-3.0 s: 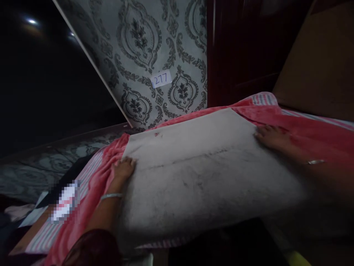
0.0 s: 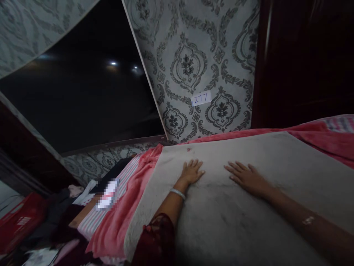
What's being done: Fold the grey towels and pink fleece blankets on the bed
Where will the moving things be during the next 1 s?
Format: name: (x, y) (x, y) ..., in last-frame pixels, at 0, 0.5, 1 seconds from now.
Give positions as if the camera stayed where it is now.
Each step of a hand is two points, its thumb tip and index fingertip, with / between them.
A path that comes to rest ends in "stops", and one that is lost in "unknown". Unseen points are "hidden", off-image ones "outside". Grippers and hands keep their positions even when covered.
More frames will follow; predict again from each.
left hand: (201, 170)/(199, 161) (180, 153)/(178, 148) (176, 148)/(173, 146)
right hand: (233, 173)/(227, 165) (263, 150)/(257, 141) (256, 140)/(257, 136)

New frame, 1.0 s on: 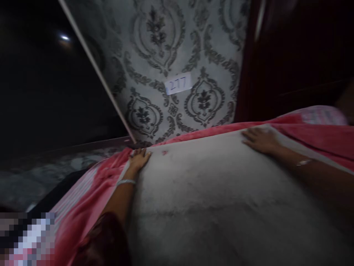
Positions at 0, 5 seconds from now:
left hand: (151, 154)/(147, 151) (114, 218)/(114, 210)
right hand: (243, 139)/(242, 134) outside

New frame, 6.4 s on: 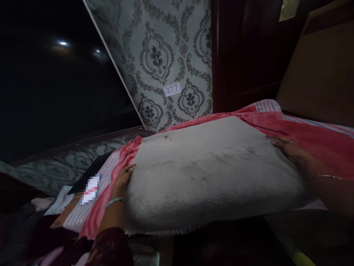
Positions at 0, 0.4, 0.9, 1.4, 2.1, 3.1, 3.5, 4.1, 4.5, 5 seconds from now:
right hand: (270, 142)/(266, 138) (269, 141)/(265, 137) (276, 142)/(272, 139) (263, 140)/(258, 136) (238, 150)/(234, 150) (241, 146)/(238, 148) (240, 147)/(238, 148) (235, 153)/(232, 151) (236, 152)/(234, 152) (237, 148)/(235, 149)

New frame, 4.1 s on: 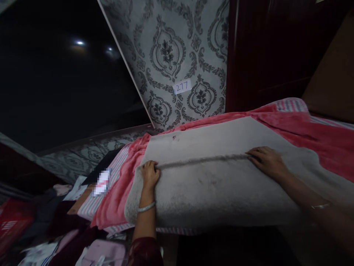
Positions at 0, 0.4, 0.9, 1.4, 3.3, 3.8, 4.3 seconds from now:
left hand: (156, 170)/(158, 165) (153, 170)/(155, 167) (150, 166)/(150, 164) (151, 165)/(150, 164) (144, 170)/(146, 169) (145, 171)/(146, 170) (146, 173)/(148, 172)
right hand: (248, 157)/(245, 154) (250, 155)/(248, 155) (251, 151)/(248, 152) (260, 152)/(254, 147) (304, 150)/(298, 149) (301, 151)/(295, 149) (295, 155)/(289, 153)

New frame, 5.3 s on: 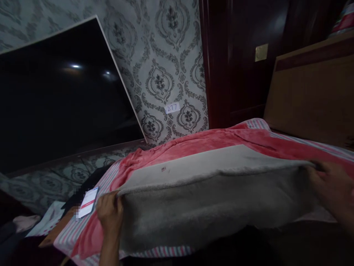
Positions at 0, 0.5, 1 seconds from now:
grey towel: (210, 185) (213, 189) (215, 193)

